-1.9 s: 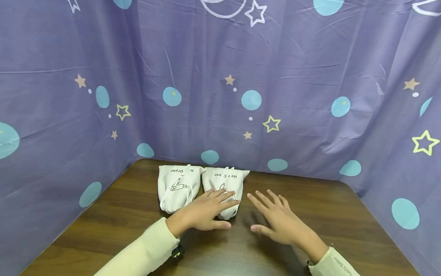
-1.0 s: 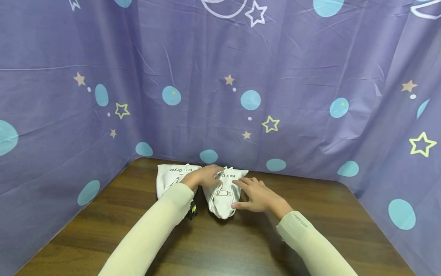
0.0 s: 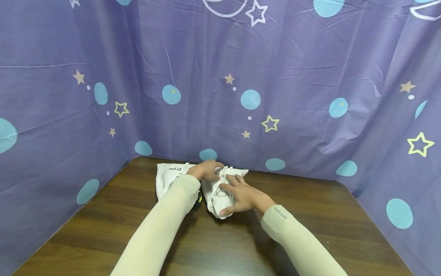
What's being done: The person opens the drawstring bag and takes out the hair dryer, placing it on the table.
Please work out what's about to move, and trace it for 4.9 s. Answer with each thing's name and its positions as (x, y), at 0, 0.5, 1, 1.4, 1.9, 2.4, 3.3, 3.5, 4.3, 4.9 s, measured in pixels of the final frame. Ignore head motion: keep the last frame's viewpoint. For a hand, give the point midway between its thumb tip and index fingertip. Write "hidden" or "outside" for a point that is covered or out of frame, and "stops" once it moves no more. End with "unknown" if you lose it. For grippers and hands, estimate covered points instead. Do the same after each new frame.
white drawstring bag: (223, 192) (223, 195) (226, 200) (230, 204) (233, 210) (235, 216) (236, 216) (236, 217) (239, 205) (238, 193)
left hand: (217, 173) (220, 175) (223, 180) (225, 183) (229, 188) (231, 193) (232, 194) (232, 194) (231, 189) (233, 177)
right hand: (215, 199) (217, 201) (222, 208) (225, 213) unknown

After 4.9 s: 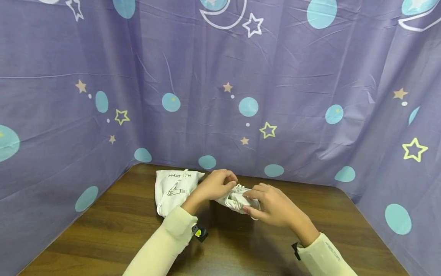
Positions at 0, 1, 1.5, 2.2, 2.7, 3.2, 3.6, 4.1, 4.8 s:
right hand: (238, 204) (242, 185) (242, 187) (245, 184) (243, 186) (246, 187) stops

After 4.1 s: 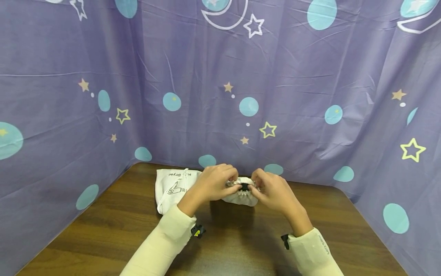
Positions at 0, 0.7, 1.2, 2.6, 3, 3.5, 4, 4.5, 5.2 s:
left hand: (231, 184) (226, 181) (223, 176) (230, 175) (226, 175) (222, 172) (223, 172) (222, 172) (218, 176)
right hand: (246, 184) (250, 186) (255, 183) (248, 178) (253, 179) (259, 178) (258, 178) (262, 178) (263, 182)

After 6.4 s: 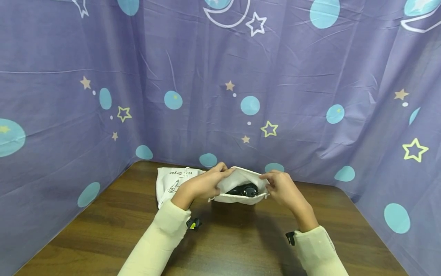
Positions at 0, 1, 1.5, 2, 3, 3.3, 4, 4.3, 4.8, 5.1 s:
white drawstring bag: (240, 188) (238, 193) (238, 195) (237, 195) (237, 194) (237, 194) (244, 201) (243, 201) (243, 200) (247, 200)
dark hair dryer: (245, 190) (251, 207) (251, 210) (249, 207) (248, 205) (249, 204) (263, 205) (263, 203) (264, 203) (268, 201)
left hand: (223, 178) (228, 193) (230, 195) (230, 193) (230, 194) (230, 193) (222, 202) (216, 200) (209, 194) (214, 194)
right hand: (259, 182) (259, 196) (256, 201) (243, 204) (245, 209) (247, 210) (261, 208) (256, 207) (257, 205) (261, 201)

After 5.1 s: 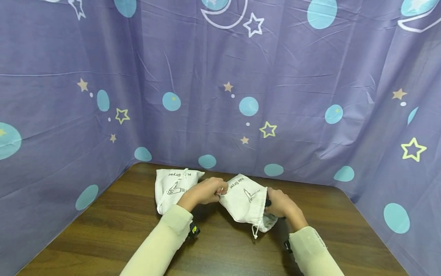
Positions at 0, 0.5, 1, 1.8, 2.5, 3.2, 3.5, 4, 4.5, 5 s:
dark hair dryer: (267, 202) (271, 201) (273, 201) (273, 197) stops
left hand: (213, 196) (212, 195) (210, 201) (211, 198) (218, 206) (222, 205) (222, 199) (218, 194) (222, 205) (218, 200)
right hand: (261, 202) (264, 202) (266, 202) (265, 198) (268, 199) stops

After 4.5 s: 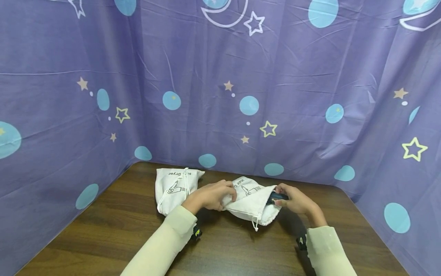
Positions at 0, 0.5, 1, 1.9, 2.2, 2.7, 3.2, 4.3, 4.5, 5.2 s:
white drawstring bag: (251, 200) (249, 199) (246, 196) (247, 198) (247, 202) (244, 204) (245, 206) (246, 208) stops
left hand: (222, 205) (219, 200) (214, 193) (213, 197) (215, 201) (226, 196) (240, 188) (246, 187) (245, 185) (243, 188)

